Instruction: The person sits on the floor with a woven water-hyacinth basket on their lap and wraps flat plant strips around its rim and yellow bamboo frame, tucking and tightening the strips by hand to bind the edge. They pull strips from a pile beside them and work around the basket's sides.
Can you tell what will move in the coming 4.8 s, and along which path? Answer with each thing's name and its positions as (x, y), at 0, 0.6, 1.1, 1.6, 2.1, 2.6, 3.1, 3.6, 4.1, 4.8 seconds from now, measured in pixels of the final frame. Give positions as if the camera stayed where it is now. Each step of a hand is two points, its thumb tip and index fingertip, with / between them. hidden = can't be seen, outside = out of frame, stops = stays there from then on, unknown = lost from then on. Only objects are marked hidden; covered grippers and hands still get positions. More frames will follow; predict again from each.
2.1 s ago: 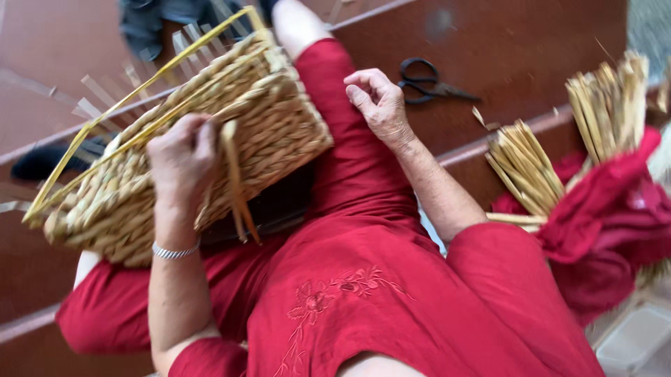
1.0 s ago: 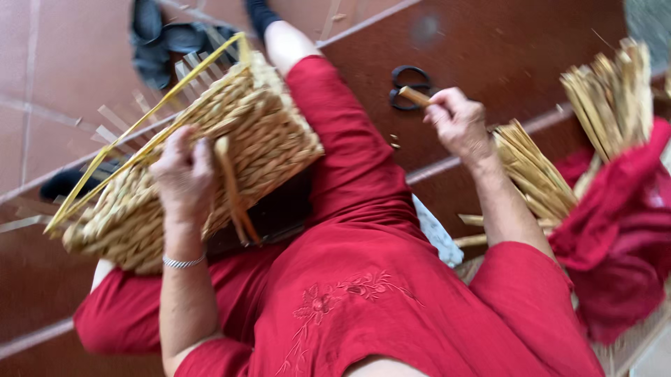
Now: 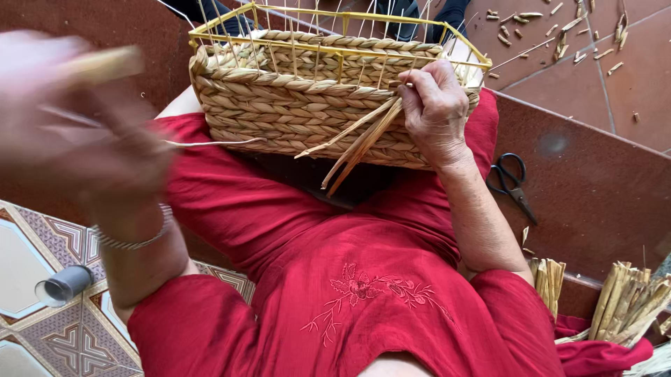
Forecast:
flat water-hyacinth strip: (115, 115) (174, 76) (171, 86) (173, 91) (171, 89) (174, 91) (186, 95) (195, 96) stops
left hand: (70, 80)/(66, 65) (399, 93)/(398, 70) (391, 103)/(389, 96) (363, 151)/(357, 125) (333, 73)/(342, 53) (365, 117)/(375, 100) (380, 87)/(381, 84) (387, 96)/(388, 82) (384, 99)/(387, 87) (362, 115)/(374, 88)
right hand: (402, 86)/(404, 77) (406, 102)/(409, 100) (405, 84)/(417, 69) (398, 81)/(388, 77) (396, 115)/(383, 83) (398, 85)/(397, 73) (401, 78)/(399, 71) (404, 92)/(398, 73) (400, 80)/(405, 77) (386, 107)/(383, 92)

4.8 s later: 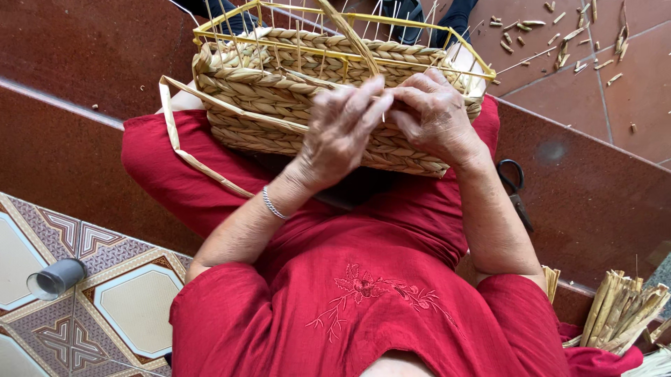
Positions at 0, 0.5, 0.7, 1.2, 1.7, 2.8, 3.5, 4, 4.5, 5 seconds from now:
flat water-hyacinth strip: (199, 94) (199, 94) (198, 94) (198, 96) (198, 92) (350, 41) (318, 65) (238, 98) (247, 95) (246, 90)
left hand: (369, 119)/(383, 93) (378, 72)/(373, 62) (383, 79)/(401, 51) (354, 117)/(347, 106) (314, 88)/(296, 72) (375, 78)/(364, 77) (303, 58)/(304, 39) (310, 94)/(298, 85) (334, 102)/(326, 96) (348, 81)/(352, 75)
right hand: (393, 112)/(390, 97) (383, 97)/(385, 94) (387, 96)/(388, 93) (388, 92)/(389, 92) (394, 80)/(426, 63) (389, 84)/(386, 82) (372, 77)/(376, 77) (371, 73)/(382, 74) (365, 111)/(358, 82) (367, 71)/(372, 51)

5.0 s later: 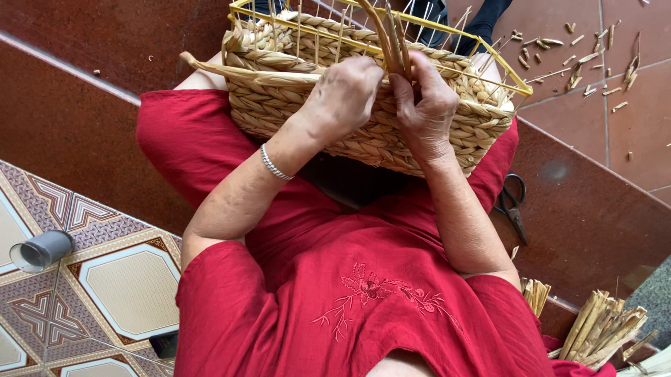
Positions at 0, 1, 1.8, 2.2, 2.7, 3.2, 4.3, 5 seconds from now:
woven basket with yellow frame: (367, 89) (366, 92) (354, 96) (355, 97) (360, 96) (384, 88) (369, 104) (333, 88)
flat water-hyacinth strip: (267, 78) (246, 81) (233, 88) (236, 88) (301, 91) (344, 177) stops
left hand: (372, 81)/(377, 75) (380, 72)/(388, 68) (344, 73)/(344, 65) (345, 56)/(342, 62) (238, 45)/(214, 26) (277, 103)/(239, 63) (335, 115)/(331, 110) (264, 103)/(257, 97)
right hand: (395, 73)/(404, 54) (358, 114)/(374, 88) (496, 118)/(507, 98) (503, 110)/(498, 97) (498, 130)/(507, 102) (516, 89)/(541, 59) (494, 139)/(510, 125) (511, 318)/(518, 317)

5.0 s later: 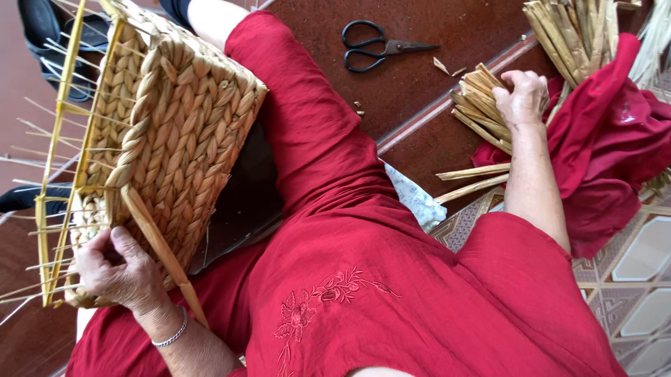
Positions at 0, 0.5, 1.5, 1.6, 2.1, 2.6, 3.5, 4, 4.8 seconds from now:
woven basket with yellow frame: (157, 147) (157, 150) (141, 104) (141, 104) (127, 98) (128, 94) (100, 105) (129, 86) (116, 88)
flat water-hyacinth strip: (168, 257) (168, 257) (168, 257) (168, 257) (131, 254) (90, 143) outside (93, 280) (41, 306)
flat water-hyacinth strip: hidden (484, 80) (171, 205) (132, 257) outside (33, 284) (11, 290) (61, 300) (41, 328)
left hand: (119, 234)/(113, 236) (123, 232)/(117, 232) (34, 282)/(50, 258) outside (20, 280)/(3, 286) (127, 101)/(117, 110) (50, 240)/(24, 246) (131, 86)/(128, 103) (114, 176)/(88, 183)
right hand: (492, 79)/(496, 71) (472, 81)/(482, 68) (247, 175)/(224, 168) (241, 160)/(223, 155) (162, 109)/(132, 110) (120, 88)/(102, 87) (130, 107)/(110, 107) (106, 89)/(98, 96) (116, 110)/(108, 106)

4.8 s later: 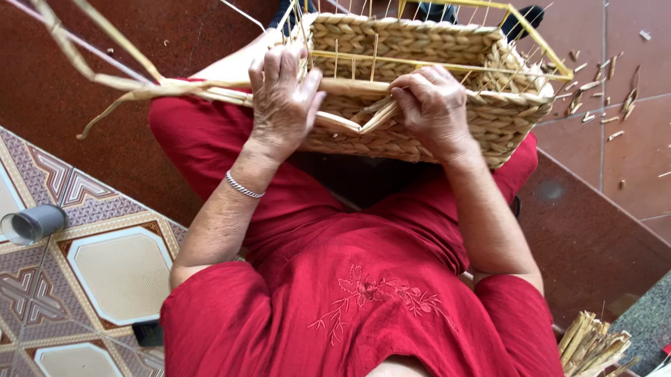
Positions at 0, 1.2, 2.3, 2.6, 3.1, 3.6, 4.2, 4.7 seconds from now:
flat water-hyacinth strip: (215, 94) (232, 138) (265, 84) (264, 82) (266, 87) (271, 107) (258, 96) (251, 124)
flat water-hyacinth strip: (152, 73) (177, 162) (278, 36) (273, 33) (307, 10) (267, 34) (278, 17) (353, 98)
left hand: (325, 93)/(316, 77) (346, 124)/(342, 112) (354, 118)/(348, 108) (363, 95)/(361, 82) (393, 58)/(385, 70) (385, 114)/(382, 110) (351, 62)/(359, 49) (336, 104)/(325, 103)
right hand: (392, 91)/(395, 86) (406, 92)/(395, 80) (402, 93)/(398, 82) (391, 90)/(391, 81) (400, 88)/(400, 79) (382, 77)/(385, 75) (381, 84)/(386, 86) (380, 72)/(394, 85)

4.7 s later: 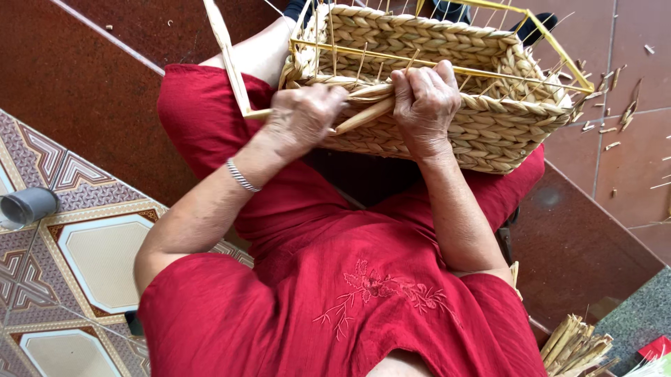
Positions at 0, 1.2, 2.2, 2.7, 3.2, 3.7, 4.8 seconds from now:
flat water-hyacinth strip: (257, 113) (283, 108) (243, 111) (208, 120) (186, 149) (192, 100) (271, 71)
flat water-hyacinth strip: (362, 93) (206, 67) (191, 59) (193, 59) (203, 92) (207, 90) (213, 95)
left hand: (343, 97)/(333, 96) (291, 120)/(242, 117) (380, 110)/(382, 100) (330, 93)/(322, 87) (263, 110)/(254, 108) (313, 124)/(308, 112) (373, 75)/(367, 77)
right hand: (391, 68)/(404, 83) (391, 104)/(388, 78) (395, 80)/(393, 78) (384, 82)/(387, 86) (381, 81)/(391, 83) (381, 77)/(378, 73) (390, 73)/(388, 66)

